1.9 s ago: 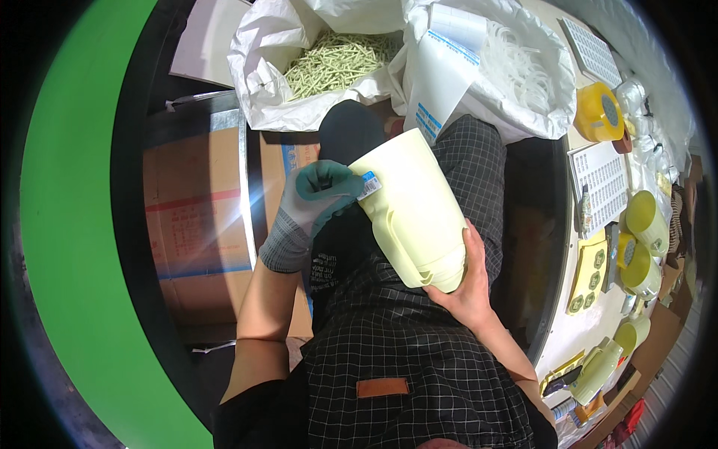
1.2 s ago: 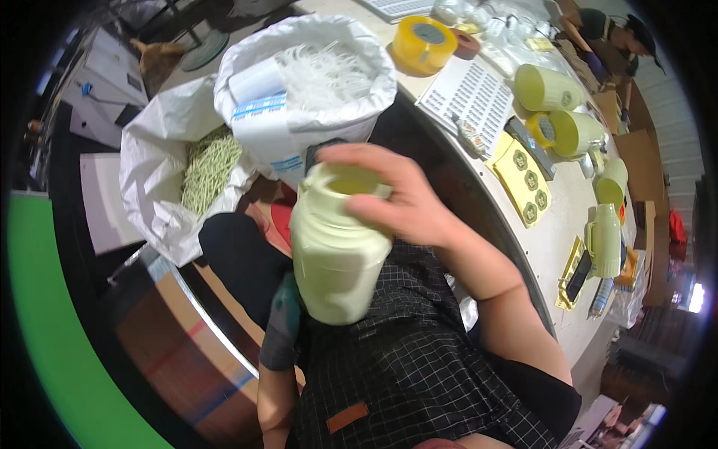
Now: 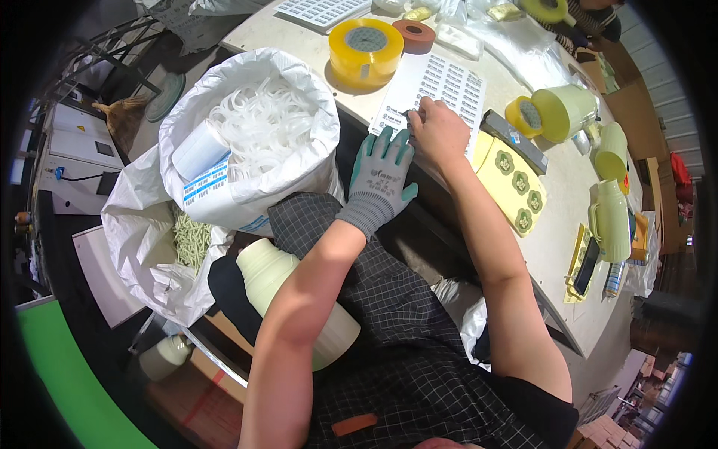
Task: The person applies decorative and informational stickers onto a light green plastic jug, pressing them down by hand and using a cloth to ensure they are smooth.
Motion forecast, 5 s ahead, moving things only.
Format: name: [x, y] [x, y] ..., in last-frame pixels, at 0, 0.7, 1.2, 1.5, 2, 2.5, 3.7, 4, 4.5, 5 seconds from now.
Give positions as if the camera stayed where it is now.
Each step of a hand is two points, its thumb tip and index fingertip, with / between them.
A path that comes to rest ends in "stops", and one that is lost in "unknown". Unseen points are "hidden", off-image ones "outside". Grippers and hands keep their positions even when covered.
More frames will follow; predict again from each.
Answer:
light green plastic jug: [292, 299] [297, 298] [308, 301] [308, 302] [305, 303] [303, 301] [309, 292] stops
small knife with wrapped handle: [417, 114] [326, 236] [282, 292] [281, 293] [287, 280] hidden [537, 210] stops
small black text logo sticker: hidden hidden [294, 299] [292, 298] [294, 295] [279, 292] hidden hidden hidden hidden
left hand: [413, 185]/[406, 143] [334, 310]/[318, 290] [329, 331]/[308, 325] [331, 329]/[305, 322] [323, 326]/[302, 315] [241, 255]/[238, 240] [504, 215]/[511, 193] [503, 223]/[512, 194] stops
right hand: [411, 113]/[423, 112] [319, 240]/[338, 235] [294, 297]/[308, 273] [294, 295]/[312, 273] [296, 283]/[317, 253] [387, 122]/[411, 128] [527, 204]/[539, 211] [526, 206]/[541, 214] [526, 206]/[542, 215] [518, 208]/[539, 212]

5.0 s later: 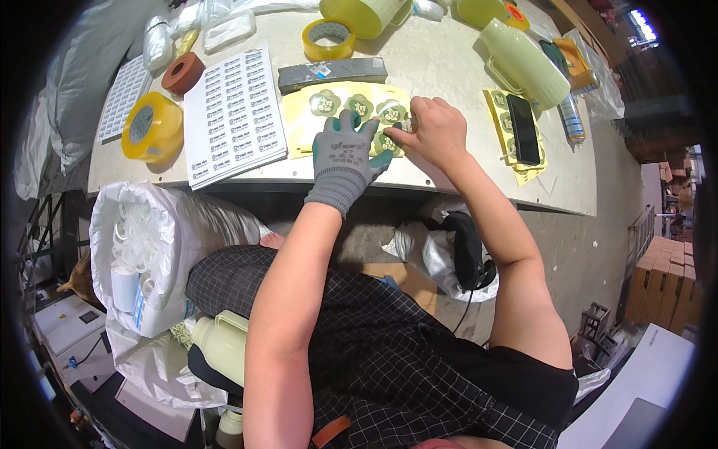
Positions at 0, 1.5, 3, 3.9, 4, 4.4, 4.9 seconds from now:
light green plastic jug: [227, 348] [244, 368] [237, 388] [241, 372] [240, 374] [256, 346] [233, 353]
small knife with wrapped handle: [405, 125] [219, 337] hidden hidden hidden [283, 82] [305, 109]
green flower sticker: [386, 143] [242, 354] hidden hidden hidden [247, 354] [221, 361]
left hand: [383, 157]/[372, 119] [314, 373]/[249, 384] [264, 403]/[219, 406] [274, 388]/[228, 390] [283, 394]/[234, 399] [304, 377]/[254, 389] [263, 388]/[229, 391]
right hand: [391, 130]/[417, 117] [227, 357]/[225, 318] [220, 373]/[210, 369] [230, 382]/[221, 380] [222, 368]/[210, 369] [276, 97]/[289, 75] [293, 350]/[241, 310]

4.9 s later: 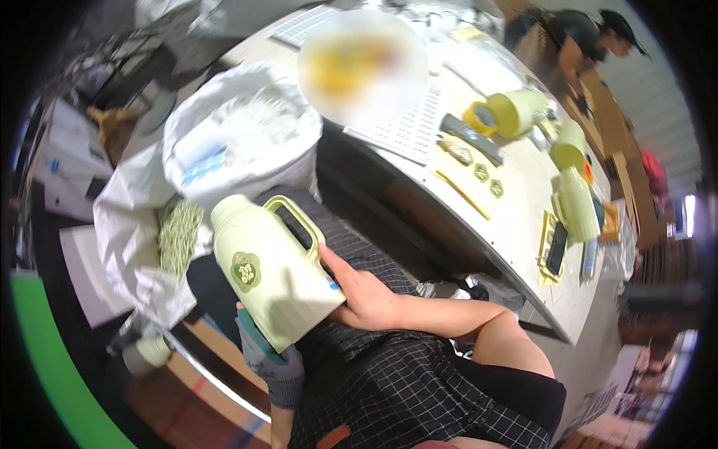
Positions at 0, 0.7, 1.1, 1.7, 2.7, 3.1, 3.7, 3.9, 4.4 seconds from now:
light green plastic jug: [275, 269] [492, 50] [501, 64] stops
light green plastic jug: [147, 354] [147, 354] [149, 350] [152, 346] [238, 325] [246, 318] [135, 264] [141, 256] [268, 301]
left hand: [279, 320]/[241, 298] [346, 303]/[330, 267] [239, 308]/[204, 300] [176, 339]/[166, 329] [268, 336]/[217, 312] [278, 327]/[258, 310] [175, 282]/[113, 297] [175, 271]/[116, 284] [306, 304]/[249, 287]
right hand: [340, 303]/[326, 238] [472, 82]/[504, 74] [317, 259]/[303, 226] [321, 266]/[306, 249] [270, 344]/[231, 292] [265, 332]/[240, 288] [166, 295]/[129, 264] [174, 279]/[137, 249] [274, 129]/[278, 125]

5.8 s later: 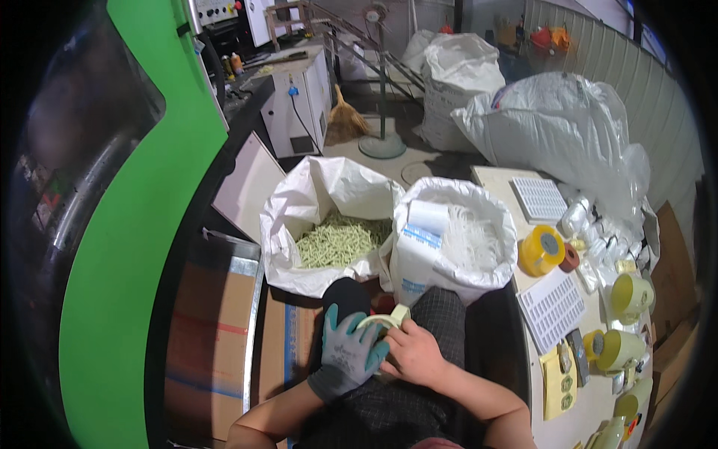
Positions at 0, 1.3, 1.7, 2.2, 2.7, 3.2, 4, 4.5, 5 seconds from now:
light green plastic jug: [383, 333] [397, 372] [397, 372] [397, 372] [407, 362] [387, 351] [384, 349] [383, 349] [390, 336]
blue and white barcode sticker: hidden [401, 299] [403, 294] [381, 320] [402, 349] [352, 334] [346, 315] hidden hidden
left hand: [382, 347]/[377, 325] [384, 290]/[392, 282] [394, 287]/[396, 260] [382, 326]/[382, 318] [391, 357]/[390, 346] [341, 333]/[341, 329] [334, 338]/[321, 309] [398, 358]/[393, 320] [408, 329]/[408, 295]
right hand: [382, 365]/[388, 345] [427, 315]/[445, 296] [410, 294]/[411, 283] [439, 324]/[439, 318] [425, 416]/[444, 368] [405, 407]/[418, 366] [416, 400]/[435, 354] [395, 296]/[407, 285] [563, 348]/[568, 347]

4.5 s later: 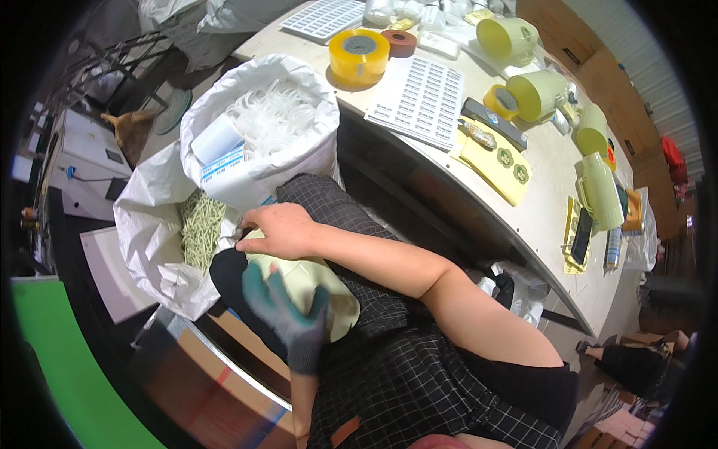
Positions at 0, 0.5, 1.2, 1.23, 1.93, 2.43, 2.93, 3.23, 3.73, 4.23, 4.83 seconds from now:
light green plastic jug: [301, 286] [294, 268] [291, 267] [291, 267] [296, 269] [300, 273] [301, 272] [300, 274] [291, 303] [296, 271] [296, 271]
small knife with wrapped handle: [477, 134] [466, 126] [401, 112] [402, 111] [322, 215] [301, 241] [305, 240] [308, 232] [422, 194] [508, 168] [484, 172]
green flower sticker: hidden hidden [489, 142] [489, 142] [489, 142] [489, 142] [489, 142] [489, 142] [489, 142] [489, 142] [504, 148]
small black text logo sticker: hidden hidden [385, 113] [385, 113] [336, 191] [295, 262] [297, 261] [297, 261] hidden hidden hidden
left hand: [312, 289]/[268, 268] [297, 253]/[261, 230] [404, 171]/[394, 140] [405, 171]/[394, 140] [318, 281]/[299, 266] [315, 301]/[294, 291] [315, 294]/[302, 276] [312, 298]/[302, 281] [240, 254]/[245, 243] [424, 201]/[428, 165] [475, 198]/[477, 171]
right hand: [251, 244]/[256, 220] [473, 128]/[478, 123] [397, 111]/[405, 113] [397, 111]/[405, 113] [311, 227]/[323, 218] [295, 257]/[303, 239] [300, 257]/[308, 233] [300, 252]/[312, 221] [313, 256]/[310, 247] [497, 165]/[503, 163] [506, 151]/[503, 144]

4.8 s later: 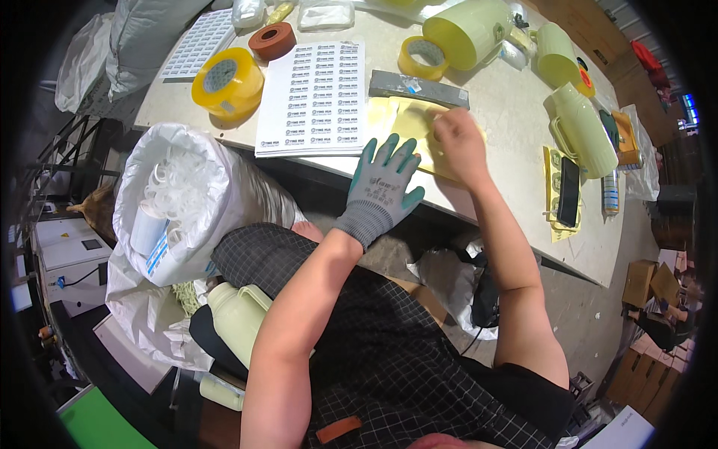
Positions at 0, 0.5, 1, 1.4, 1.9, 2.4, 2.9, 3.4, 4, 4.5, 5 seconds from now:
light green plastic jug: [243, 321] [243, 321] [243, 321] [254, 341] [260, 331] [244, 45] outside stops
light green plastic jug: [222, 392] [222, 392] [222, 392] [222, 392] [222, 392] [222, 392] [222, 392] [224, 383] [217, 373] [234, 361] [229, 366]
small knife with wrapped handle: [412, 168] [365, 204] [289, 296] [290, 317] [297, 345] [294, 299] [294, 230] [300, 140] stops
green flower sticker: [435, 121] [303, 213] [235, 363] [249, 349] [247, 346] hidden hidden hidden hidden hidden hidden
light green plastic sprue: [262, 407] [262, 407] [262, 407] [262, 407] [262, 407] [262, 407] [262, 407] [283, 394] [321, 370] [288, 305] [305, 315]
left hand: [418, 190]/[412, 156] [307, 234]/[308, 215] [232, 360]/[236, 358] [248, 343]/[251, 345] [251, 353]/[251, 360] [248, 348]/[252, 359] [241, 372]/[238, 375] [245, 376]/[244, 388] [236, 395]/[220, 385] [268, 347]/[235, 340] [270, 354]/[247, 352]
right hand: [442, 120]/[437, 112] [354, 217]/[322, 216] [279, 313]/[255, 304] [276, 339]/[252, 325] [309, 360]/[273, 350] [289, 48]/[279, 16] [332, 97]/[330, 70] [292, 278]/[264, 268] [235, 346]/[237, 351] [270, 346]/[228, 317] [262, 361]/[221, 344]

